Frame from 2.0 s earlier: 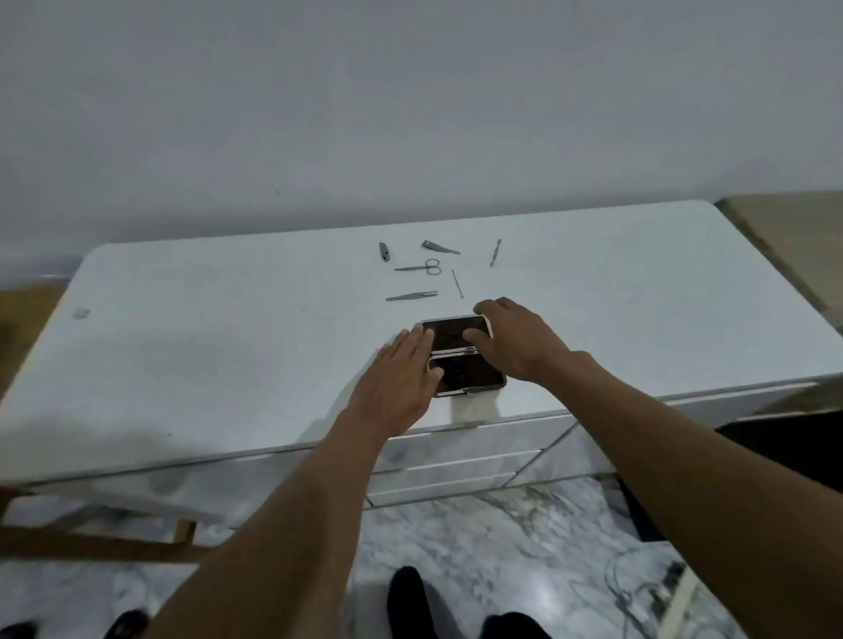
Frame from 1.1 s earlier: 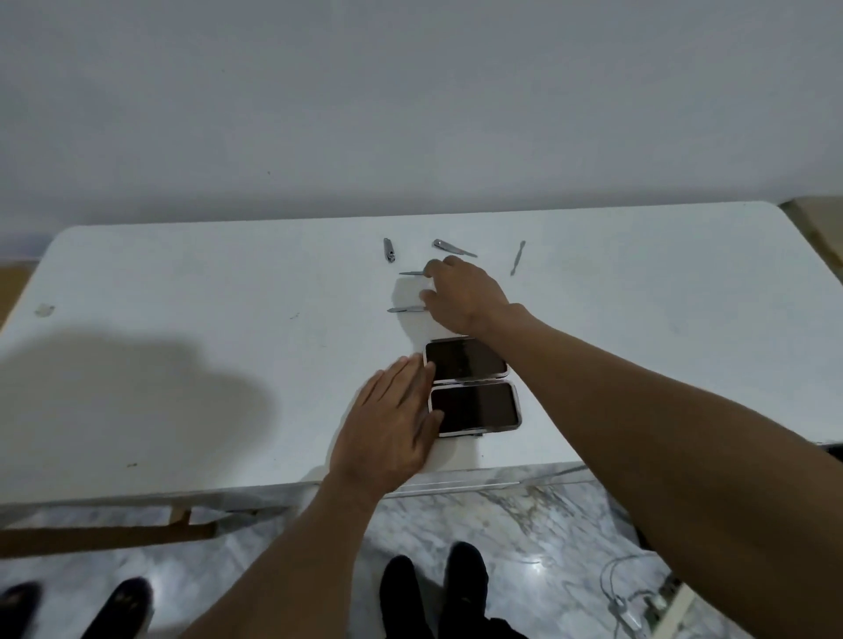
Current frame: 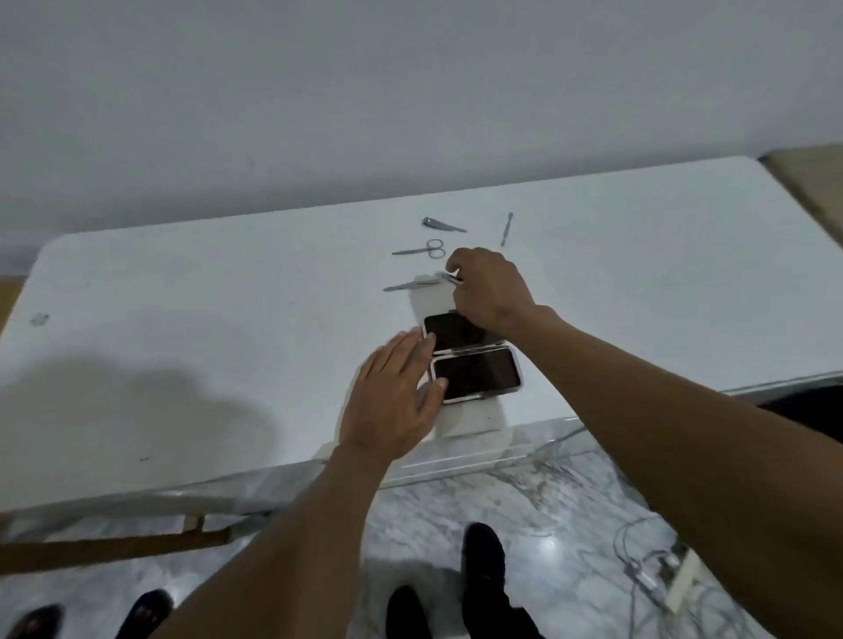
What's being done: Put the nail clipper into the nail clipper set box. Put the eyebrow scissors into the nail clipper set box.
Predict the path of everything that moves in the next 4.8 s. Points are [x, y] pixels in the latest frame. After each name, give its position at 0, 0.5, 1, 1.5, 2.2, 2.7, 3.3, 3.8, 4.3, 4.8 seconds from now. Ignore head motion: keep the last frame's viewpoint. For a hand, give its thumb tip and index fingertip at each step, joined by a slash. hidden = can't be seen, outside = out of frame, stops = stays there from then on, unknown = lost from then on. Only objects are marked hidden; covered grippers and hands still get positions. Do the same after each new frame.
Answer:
straight-edge metal nail clipper: [449, 278] [513, 364] [509, 375] [505, 375] [477, 382] stops
slanted metal nail clipper: [437, 224] [437, 224] [437, 224] [437, 224] [437, 224] [437, 224] [437, 224] [437, 224] [459, 255] [485, 292]
right hand: [469, 286]/[453, 266] [510, 375]/[505, 357] [520, 374]/[509, 367] [519, 371]/[507, 367] [494, 376]/[479, 372] [495, 378]/[477, 374] [496, 367]/[482, 357] [460, 257]/[456, 260] [445, 229]/[439, 225] [450, 241]/[445, 239]

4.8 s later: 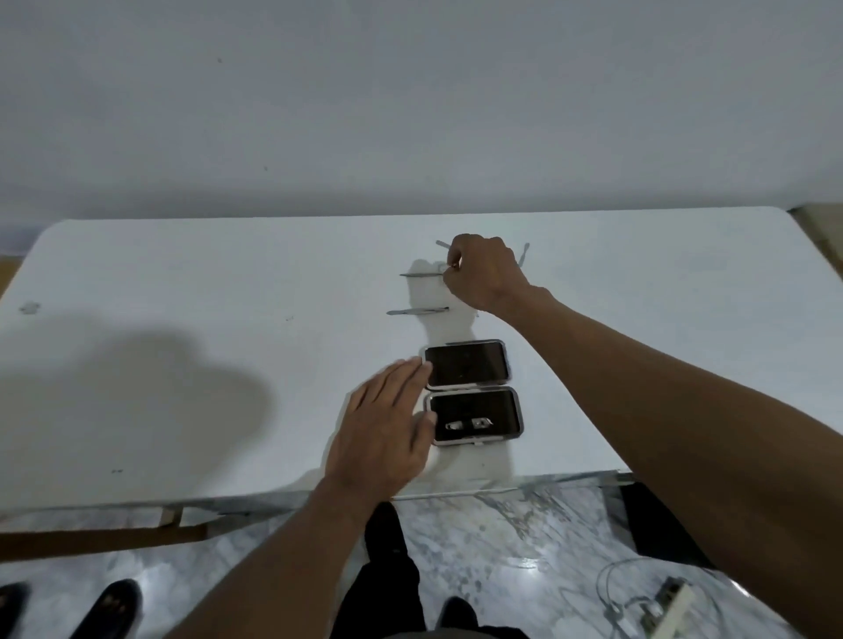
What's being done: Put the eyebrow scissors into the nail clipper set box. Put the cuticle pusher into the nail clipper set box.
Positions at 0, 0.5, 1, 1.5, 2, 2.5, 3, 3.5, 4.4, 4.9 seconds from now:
slanted metal nail clipper: [494, 329] [522, 382] [489, 401] [473, 403] [468, 400] stops
right hand: [461, 270]/[456, 267] [515, 396]/[507, 390] [504, 403]/[493, 393] [498, 401]/[482, 397] [492, 397]/[480, 397] [486, 402]/[476, 380] [507, 378]/[497, 364] [458, 310]/[448, 301] [461, 264]/[454, 255] [461, 278]/[464, 274]

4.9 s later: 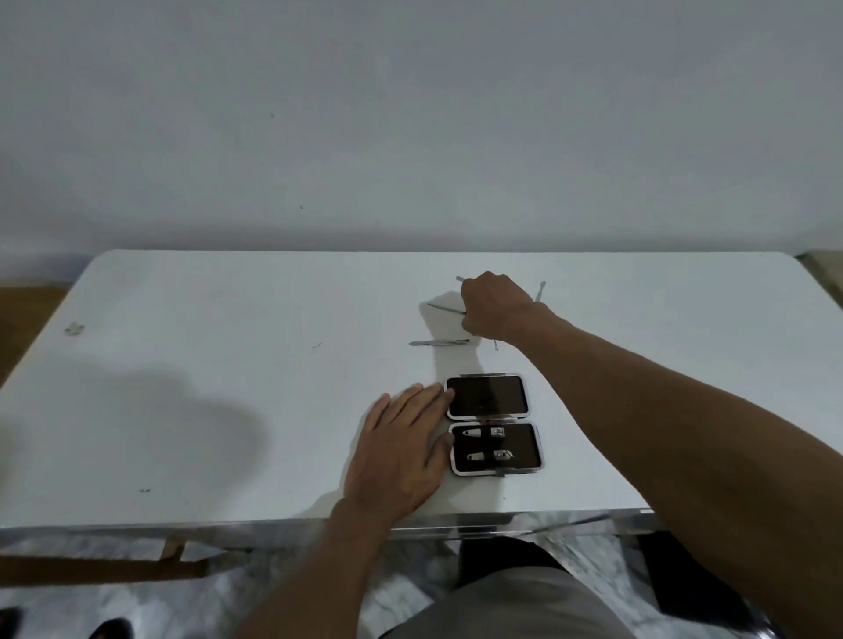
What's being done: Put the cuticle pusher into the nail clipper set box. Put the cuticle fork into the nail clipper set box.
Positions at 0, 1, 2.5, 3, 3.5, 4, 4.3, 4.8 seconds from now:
small eyebrow scissors: [456, 311] [518, 439] [496, 443] [494, 443] [493, 444] [500, 444] stops
right hand: [482, 312]/[485, 308] [554, 434]/[549, 425] [523, 434]/[522, 437] [520, 433]/[520, 441] [523, 435]/[519, 439] [497, 387]/[500, 390] [469, 338]/[466, 331] [474, 345]/[470, 341]

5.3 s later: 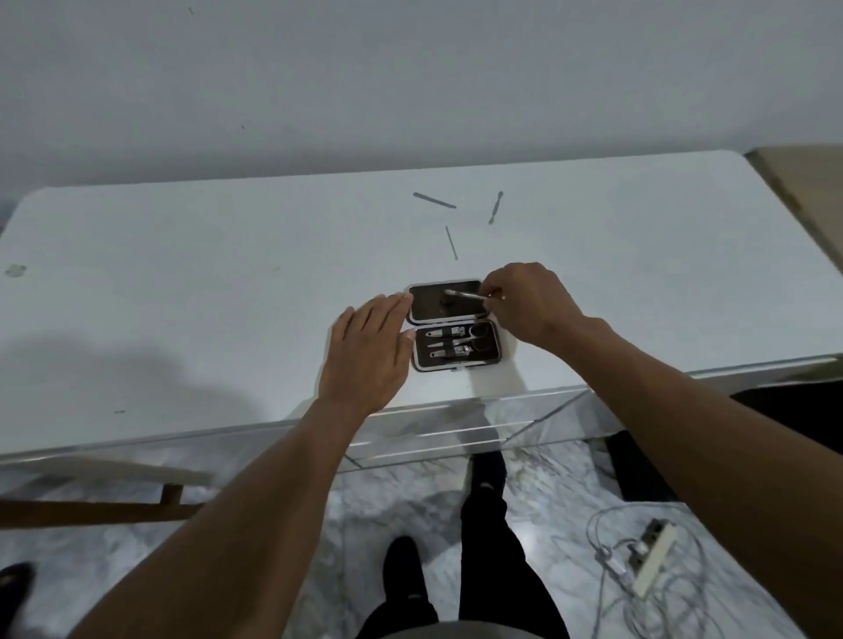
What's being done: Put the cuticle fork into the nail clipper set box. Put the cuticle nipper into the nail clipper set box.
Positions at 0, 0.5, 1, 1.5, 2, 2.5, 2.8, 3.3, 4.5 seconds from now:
metal tweezers: [472, 295] [482, 299] [455, 299] stops
flat metal nail file: [435, 200] [435, 200] [435, 200] [435, 200] [435, 200] [435, 200] [435, 200] hidden [441, 220]
right hand: [494, 296]/[485, 298] [513, 292]/[496, 296] [478, 291]/[470, 295] [470, 297]/[460, 296] [467, 298]/[459, 296] [457, 259]/[466, 265] [443, 212]/[443, 217] [445, 187]/[434, 184] [460, 214]/[441, 218]

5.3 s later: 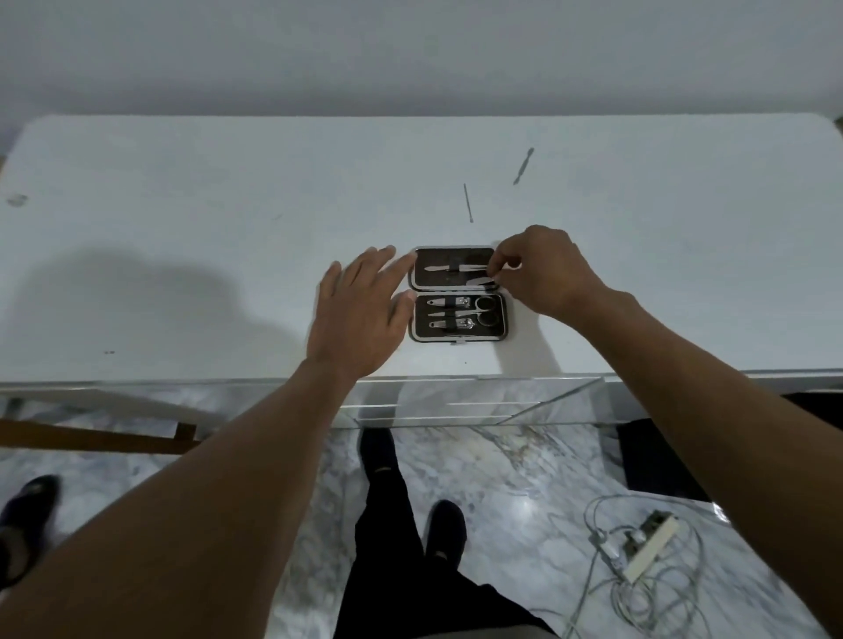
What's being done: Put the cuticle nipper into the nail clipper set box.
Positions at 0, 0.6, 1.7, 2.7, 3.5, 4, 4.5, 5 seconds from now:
flat metal nail file: [485, 279] [482, 282] [479, 277] [468, 276] [456, 278] [445, 279] stops
right hand: [505, 268]/[491, 268] [521, 274]/[495, 279] [519, 273]/[488, 279] [505, 265]/[483, 276] [498, 268]/[482, 277] [480, 267]/[461, 271] [474, 264]/[456, 249] [483, 260]/[468, 249]

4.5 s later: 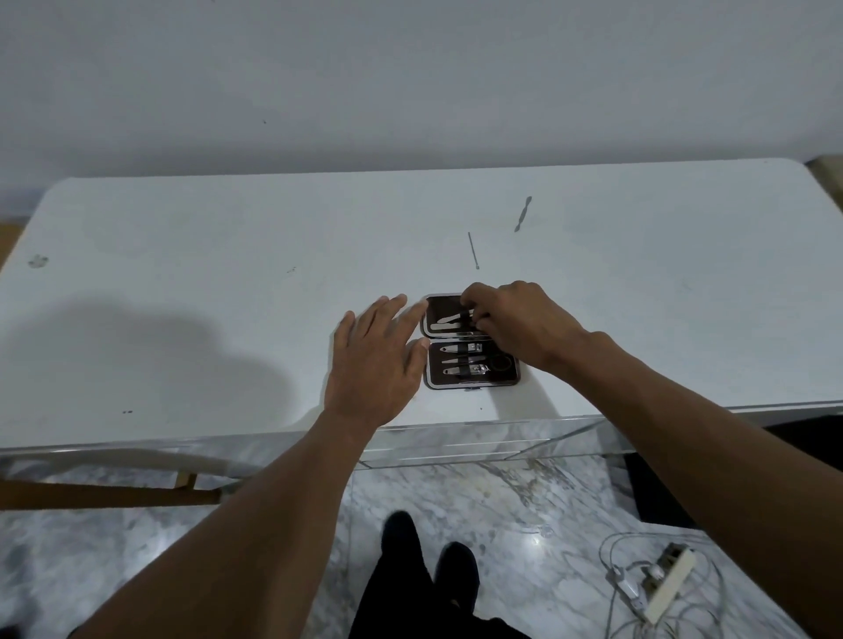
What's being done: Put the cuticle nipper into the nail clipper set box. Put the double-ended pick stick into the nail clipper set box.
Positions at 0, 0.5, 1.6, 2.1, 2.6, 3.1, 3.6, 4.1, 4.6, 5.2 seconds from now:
double-ended metal cuticle pusher: [523, 213] [523, 213] [523, 213] [510, 222] [511, 232] [503, 225] [495, 219] [508, 232] [522, 258] [494, 300]
right hand: [484, 310]/[465, 295] [492, 307]/[477, 296] [518, 238]/[516, 235] [537, 224]/[530, 229] [525, 234]/[526, 221] [513, 227]/[504, 224] [511, 210]/[510, 206] [505, 232]/[502, 237] [514, 266]/[504, 261] [505, 298]/[501, 297]

